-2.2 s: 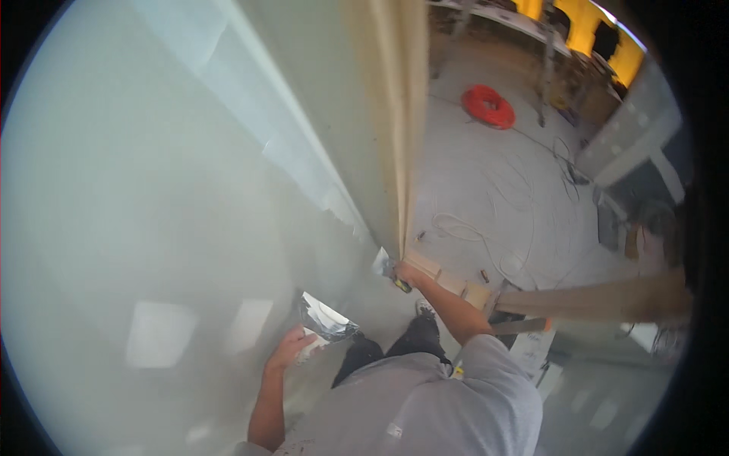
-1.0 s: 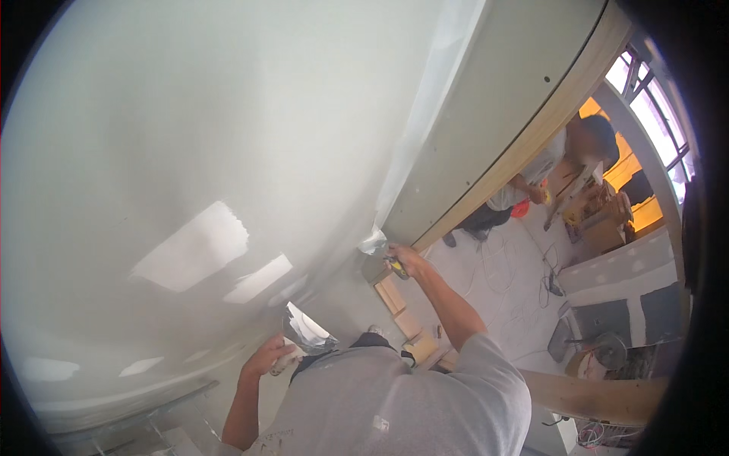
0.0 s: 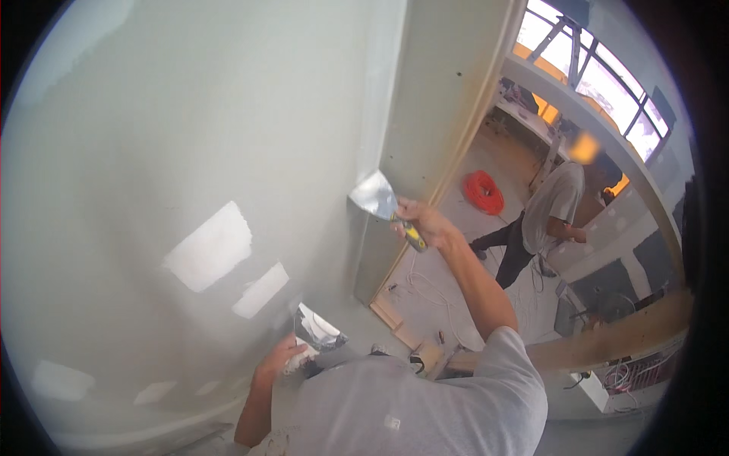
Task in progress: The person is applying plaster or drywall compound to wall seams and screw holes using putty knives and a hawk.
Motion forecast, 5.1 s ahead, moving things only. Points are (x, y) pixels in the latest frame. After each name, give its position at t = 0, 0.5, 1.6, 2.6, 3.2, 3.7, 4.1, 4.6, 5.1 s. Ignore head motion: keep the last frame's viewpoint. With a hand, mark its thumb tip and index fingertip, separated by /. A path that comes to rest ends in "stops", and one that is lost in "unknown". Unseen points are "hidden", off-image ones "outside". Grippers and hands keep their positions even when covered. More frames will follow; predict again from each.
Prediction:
wide taping knife with white handle: (314, 334) (339, 286) (349, 283) (330, 304) (313, 308) (317, 306) (324, 306) (330, 304) (326, 309)
putty knife with yellow and gray handle: (385, 206) (376, 280) (384, 296) (385, 215) (369, 236) (397, 110) (406, 149) outside (403, 114)
left hand: (307, 342)/(310, 334) (338, 293)/(344, 288) (333, 293)/(346, 276) (321, 316)/(329, 307) (307, 320)/(311, 311) (307, 316)/(312, 309) (311, 318)/(318, 313) (318, 314)/(327, 311) (313, 319)/(321, 318)
right hand: (398, 210)/(385, 206) (413, 294)/(385, 280) (398, 303)/(381, 295) (411, 249)/(396, 226) (382, 262)/(371, 241) (414, 165)/(405, 124) (424, 192)/(412, 149) (450, 39)/outside (414, 156)/(407, 118)

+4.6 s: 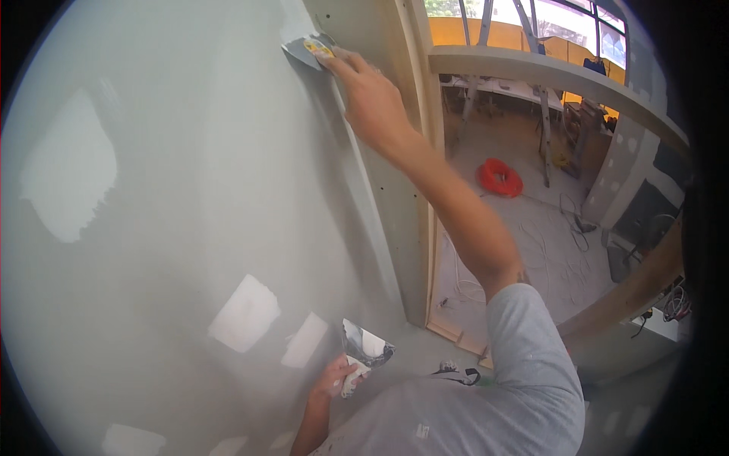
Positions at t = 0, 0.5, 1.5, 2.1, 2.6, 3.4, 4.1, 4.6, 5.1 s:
wide taping knife with white handle: (363, 351) (362, 356) (372, 345) (368, 345) (343, 359) (341, 395) (348, 358) stops
putty knife with yellow and gray handle: (316, 51) (361, 171) (418, 337) (428, 348) (417, 374) (388, 382) (378, 327) (372, 325) (375, 321)
left hand: (354, 363)/(363, 358) (352, 367)/(360, 365) (363, 355)/(372, 350) (357, 360)/(365, 351) (351, 371)/(346, 365) (344, 405)/(344, 397) (346, 367)/(346, 362) stops
right hand: (356, 92)/(325, 58) (387, 204)/(363, 176) (429, 358)/(423, 336) (446, 359)/(434, 344) (427, 371)/(424, 366) (391, 382)/(390, 382) (376, 324)/(377, 323) (378, 326)/(379, 326) (380, 323)/(383, 322)

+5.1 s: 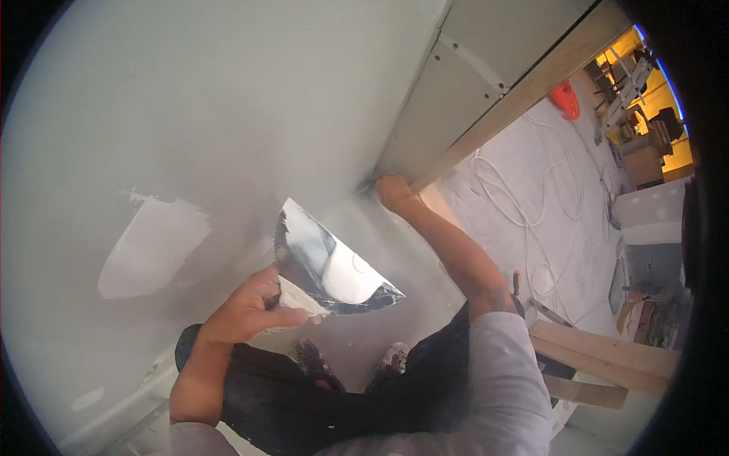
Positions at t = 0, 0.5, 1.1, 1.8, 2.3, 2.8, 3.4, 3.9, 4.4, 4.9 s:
wide taping knife with white handle: (325, 271) (325, 271) (310, 269) (306, 263) (307, 258) (311, 252) (303, 248) (303, 262) (285, 253) (284, 266)
putty knife with yellow and gray handle: (370, 181) (379, 182) (373, 188) (366, 195) (428, 235) (395, 308) (369, 290) (358, 281) (395, 216) (372, 216)
left hand: (304, 312)/(310, 288) (306, 313)/(306, 284) (299, 312)/(300, 277) (298, 306)/(289, 270) (300, 300)/(299, 268) (311, 297)/(306, 269) (314, 297)/(301, 273) (294, 288)/(293, 253) (267, 283)/(265, 252) (266, 295)/(268, 264)
right hand: (379, 190)/(383, 190) (383, 194)/(386, 194) (385, 209)/(387, 207) (380, 201)/(381, 201) (449, 253)/(453, 232) (406, 332)/(395, 315) (380, 307)/(367, 282) (376, 300)/(361, 266) (407, 237)/(399, 213) (383, 222)/(377, 209)

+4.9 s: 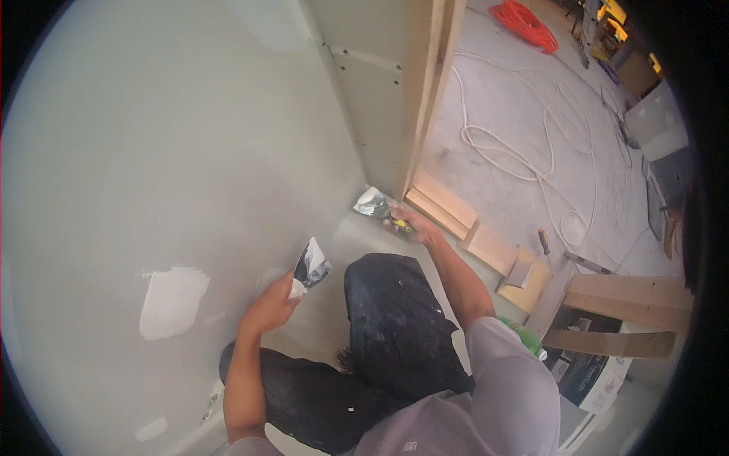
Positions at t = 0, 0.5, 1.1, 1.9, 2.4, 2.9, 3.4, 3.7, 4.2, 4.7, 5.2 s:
wide taping knife with white handle: (309, 269) (311, 273) (309, 276) (313, 274) (313, 273) (309, 272) (321, 280) (316, 277) (328, 281) (304, 288) (294, 295)
putty knife with yellow and gray handle: (382, 211) (378, 202) (372, 198) (375, 194) (368, 176) (353, 142) (386, 248) (373, 317) (394, 267) (400, 218) (379, 207)
left hand: (299, 295)/(296, 270) (300, 298)/(294, 275) (295, 302)/(295, 277) (300, 301)/(295, 275) (300, 302)/(293, 272) (299, 302)/(293, 273) (301, 297)/(314, 290) (303, 297)/(318, 288) (306, 301)/(324, 286) (288, 306)/(300, 286) (280, 308)/(291, 292)
right hand: (391, 213)/(385, 204) (393, 203)/(385, 198) (390, 204)/(381, 193) (374, 189)/(374, 186) (367, 165)/(366, 161) (356, 125)/(350, 130) (416, 265)/(389, 226) (405, 314)/(368, 329) (413, 270)/(386, 274) (401, 215)/(403, 209) (385, 203)/(385, 199)

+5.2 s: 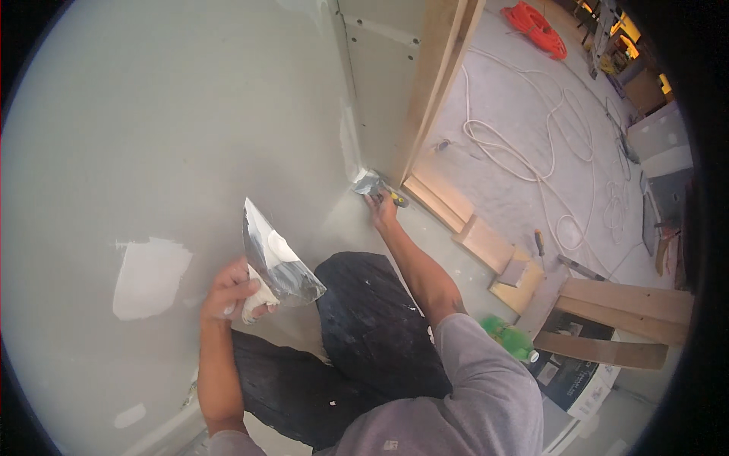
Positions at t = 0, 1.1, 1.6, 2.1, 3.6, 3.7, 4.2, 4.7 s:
wide taping knife with white handle: (272, 264) (279, 257) (270, 261) (268, 257) (296, 238) (286, 239) (294, 241) (295, 248)
putty knife with yellow and gray handle: (376, 188) (391, 191) (376, 183) (369, 175) (383, 221) (358, 253) (369, 245) (339, 176)
left hand: (255, 278)/(269, 261) (256, 273)/(267, 259) (254, 276)/(267, 260) (255, 270)/(263, 260) (270, 259)/(282, 253) (269, 258)/(283, 252) (273, 260)/(285, 255) (273, 265)/(289, 256)
right hand: (382, 184)/(382, 181) (394, 186)/(390, 179) (381, 180)/(381, 175) (376, 166)/(378, 161) (406, 233)/(388, 185) (377, 271)/(358, 235) (388, 250)/(359, 250) (334, 187)/(313, 174)

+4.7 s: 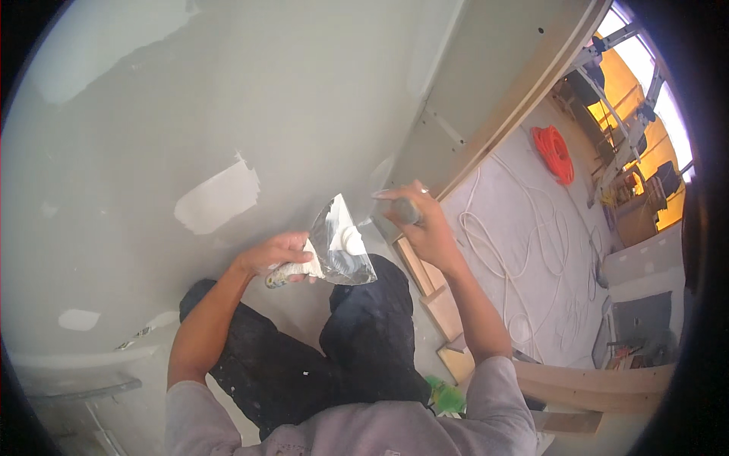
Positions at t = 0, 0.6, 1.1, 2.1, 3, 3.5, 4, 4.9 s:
wide taping knife with white handle: (334, 247) (336, 249) (329, 248) (300, 245) (311, 242) (302, 237) (312, 236) (332, 248)
putty knife with yellow and gray handle: (400, 207) (389, 225) (487, 256) (364, 238) (399, 189) (431, 201) (440, 267) (425, 262)
left hand: (312, 253)/(322, 252) (312, 254)/(321, 254) (307, 256)/(316, 253) (288, 252)/(300, 237) (296, 247)/(305, 241) (286, 242)/(295, 234) (304, 263)/(302, 245) (313, 264)/(327, 255)
right hand: (391, 214)/(385, 198) (375, 219)/(375, 210) (473, 252)/(475, 251) (369, 233)/(373, 230) (405, 187)/(407, 184) (438, 200)/(437, 195) (454, 280)/(455, 252) (424, 277)/(420, 254)

